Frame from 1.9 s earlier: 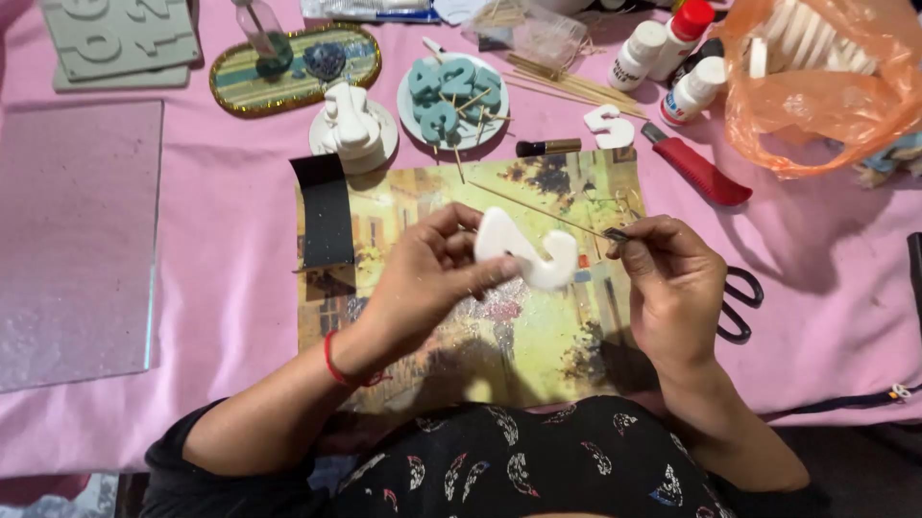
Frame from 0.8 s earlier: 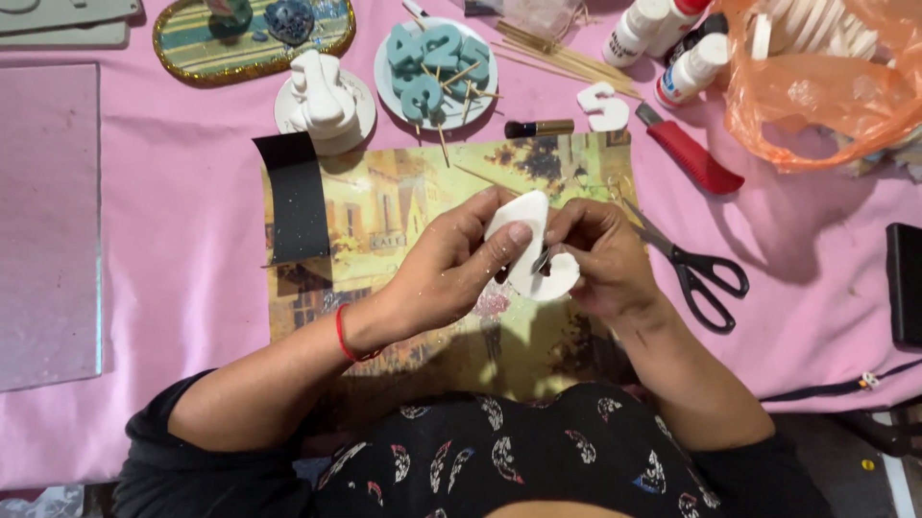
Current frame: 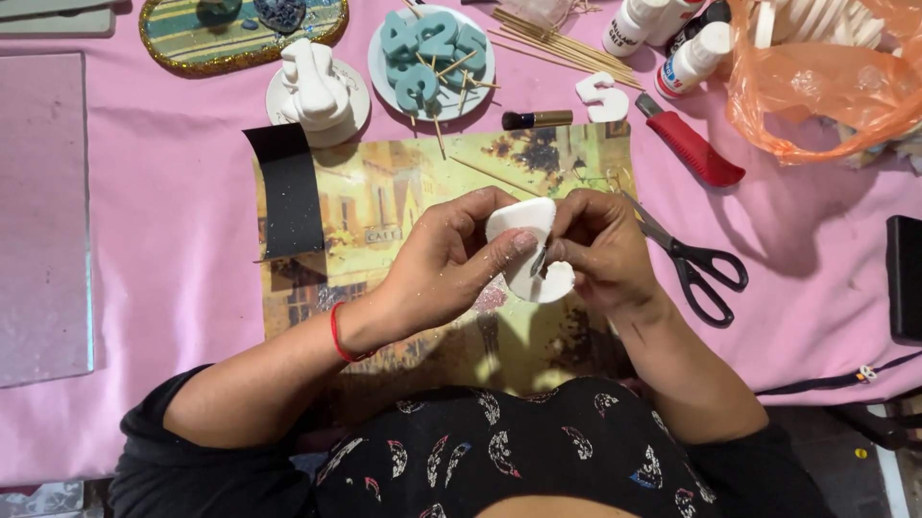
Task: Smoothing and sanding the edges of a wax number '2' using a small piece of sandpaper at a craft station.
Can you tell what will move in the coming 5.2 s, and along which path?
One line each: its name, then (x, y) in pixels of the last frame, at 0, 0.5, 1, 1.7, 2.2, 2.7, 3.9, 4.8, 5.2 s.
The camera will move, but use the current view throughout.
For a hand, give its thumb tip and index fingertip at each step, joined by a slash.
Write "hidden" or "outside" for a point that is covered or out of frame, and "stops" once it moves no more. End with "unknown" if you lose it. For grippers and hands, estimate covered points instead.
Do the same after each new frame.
white number 2: (526, 253) (523, 255) (521, 257) (522, 258) (520, 254) (504, 222) (531, 212) (517, 219) (523, 208)
small folded piece of black sandpaper: (539, 258) (535, 261) (527, 272) (530, 271) (539, 250) (643, 201) (503, 224) (521, 213) (493, 225)
left hand: (526, 238)/(531, 235) (526, 238)/(529, 231) (528, 240)/(530, 236) (526, 241)/(527, 239) (525, 233)/(525, 235) (497, 210)/(494, 210) (519, 249)/(511, 231) (513, 242)/(504, 230) (512, 241)/(502, 226)
right hand: (542, 254)/(560, 243) (538, 256)/(557, 242) (534, 267)/(558, 255) (538, 263)/(566, 255) (544, 222)/(572, 217) (637, 181)/(637, 184) (540, 225)/(524, 228) (564, 223)/(539, 220) (543, 225)/(511, 228)

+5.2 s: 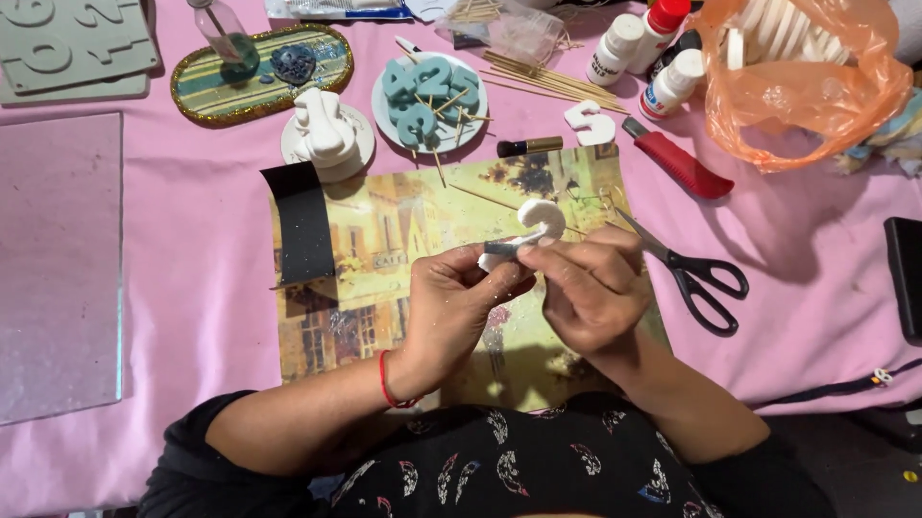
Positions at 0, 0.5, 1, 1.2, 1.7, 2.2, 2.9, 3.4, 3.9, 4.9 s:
white number 2: (530, 232) (533, 234) (514, 235) (515, 236) (520, 240) (521, 248) (520, 241) (522, 245) (531, 243) (522, 252)
small folded piece of black sandpaper: (501, 249) (507, 251) (617, 218) (603, 220) (512, 257) (517, 248) (550, 225) (578, 206) (581, 195) (550, 233)
left hand: (521, 263)/(512, 249) (527, 269)/(519, 251) (516, 254)/(508, 243) (518, 257)/(508, 242) (520, 270)/(504, 261) (525, 269)/(513, 263) (529, 258)/(516, 247) (528, 264)/(518, 250) (525, 263)/(532, 247) (520, 256)/(521, 280)
right hand: (549, 247)/(519, 251) (554, 247)/(527, 255) (649, 221)/(648, 218) (625, 227)/(630, 225) (545, 256)/(523, 258) (560, 251)/(532, 250) (586, 254)/(577, 256) (544, 226)/(562, 200) (546, 223)/(564, 193) (583, 212)/(557, 223)

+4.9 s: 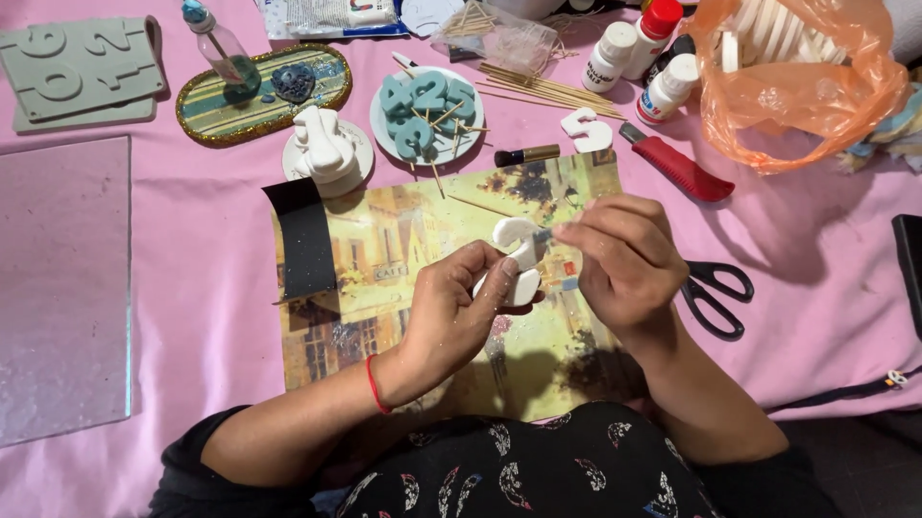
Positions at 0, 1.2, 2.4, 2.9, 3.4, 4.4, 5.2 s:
white number 2: (517, 259) (512, 263) (515, 258) (519, 261) (519, 262) (526, 234) (520, 243)
small folded piece of black sandpaper: (543, 239) (525, 255) (562, 243) (571, 240) (561, 226) (581, 206) (571, 191)
left hand: (515, 263)/(518, 287) (516, 265)/(517, 290) (506, 251)/(516, 275) (506, 254)/(519, 277) (507, 254)/(520, 276) (521, 285)/(512, 248) (511, 261)/(510, 247)
right hand: (575, 217)/(551, 229) (543, 239)/(534, 244) (561, 225)/(567, 237) (561, 225)/(569, 235) (555, 225)/(562, 231) (552, 214)/(564, 189) (535, 223)/(548, 183)

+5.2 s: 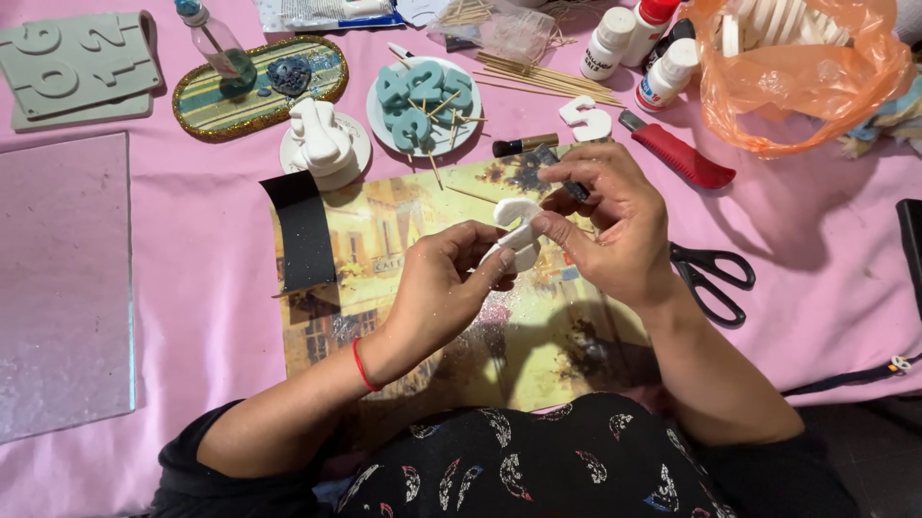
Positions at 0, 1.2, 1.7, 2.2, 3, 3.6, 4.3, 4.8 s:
white number 2: (517, 235) (515, 254) (522, 264) (521, 265) (502, 235) (510, 241) (493, 249) (481, 244)
small folded piece of black sandpaper: (568, 181) (535, 224) (542, 231) (547, 240) (533, 242) (547, 205) (533, 230) (541, 215)
left hand: (508, 253)/(508, 239) (506, 253)/(507, 267) (512, 259)/(512, 276) (516, 262)/(513, 276) (493, 239)/(496, 233) (502, 243)/(498, 229) (511, 259)/(506, 224) (496, 247)/(487, 210)
right hand: (531, 214)/(544, 173) (546, 219)/(546, 221) (540, 227)/(548, 218) (542, 240)/(549, 229) (514, 245)/(515, 235) (547, 209)/(552, 191) (538, 214)/(536, 209) (551, 196)/(543, 195)

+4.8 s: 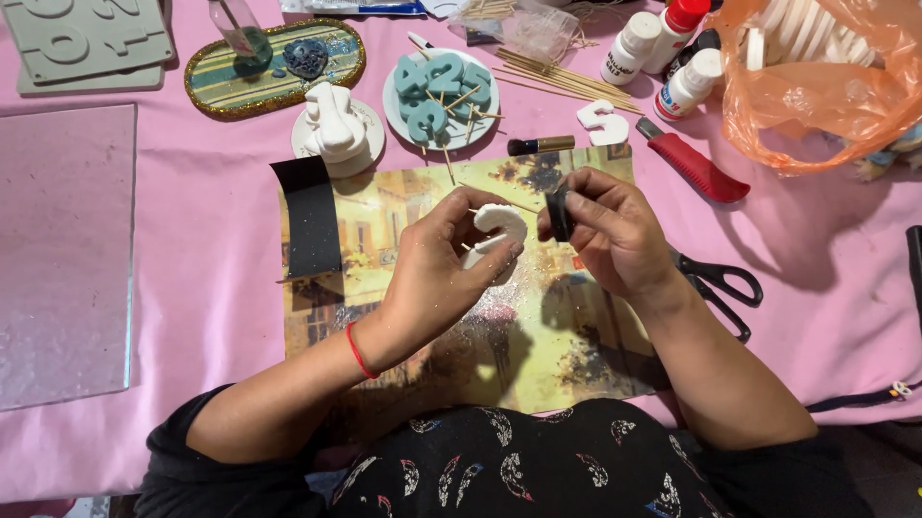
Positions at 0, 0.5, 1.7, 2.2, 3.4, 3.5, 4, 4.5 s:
small folded piece of black sandpaper: (559, 213) (552, 212) (515, 239) (547, 200) (529, 223) (527, 225) (519, 231) (513, 233)
left hand: (513, 242)/(506, 204) (522, 246)/(516, 238) (517, 257)/(516, 264) (520, 260)/(516, 269) stops
right hand: (570, 194)/(561, 192) (552, 215)/(561, 214) (555, 219)/(525, 235) (567, 188)/(554, 194) (526, 240)/(503, 238) (549, 218)/(527, 216) (547, 220)/(520, 215) (535, 228)/(510, 220)

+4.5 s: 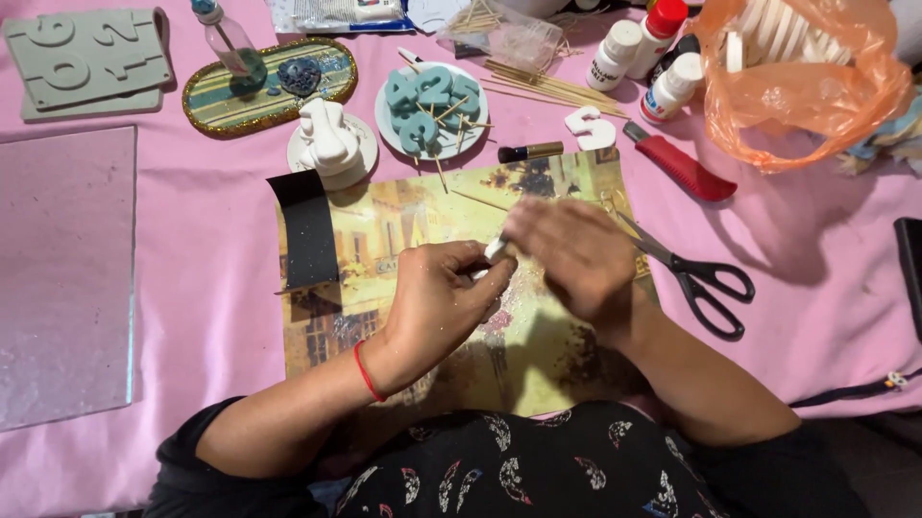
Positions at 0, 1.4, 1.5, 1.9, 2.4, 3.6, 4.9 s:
white number 2: (491, 258) (504, 260) (499, 261) (504, 263) (500, 258) (514, 274) hidden
small folded piece of black sandpaper: (503, 237) (514, 243) (514, 258) (515, 251) (514, 247) hidden (507, 274)
left hand: (504, 265)/(502, 275) (504, 271)/(500, 269) (502, 269)/(502, 262) (505, 271)/(505, 259) (503, 267)/(499, 256) (518, 283)/(517, 257) (511, 277)/(511, 259)
right hand: (525, 232)/(500, 225) (525, 251)/(511, 245) (528, 265)/(509, 259) (520, 253)/(509, 247) (527, 265)/(506, 245) (530, 258)/(512, 249) (528, 300)/(504, 285)

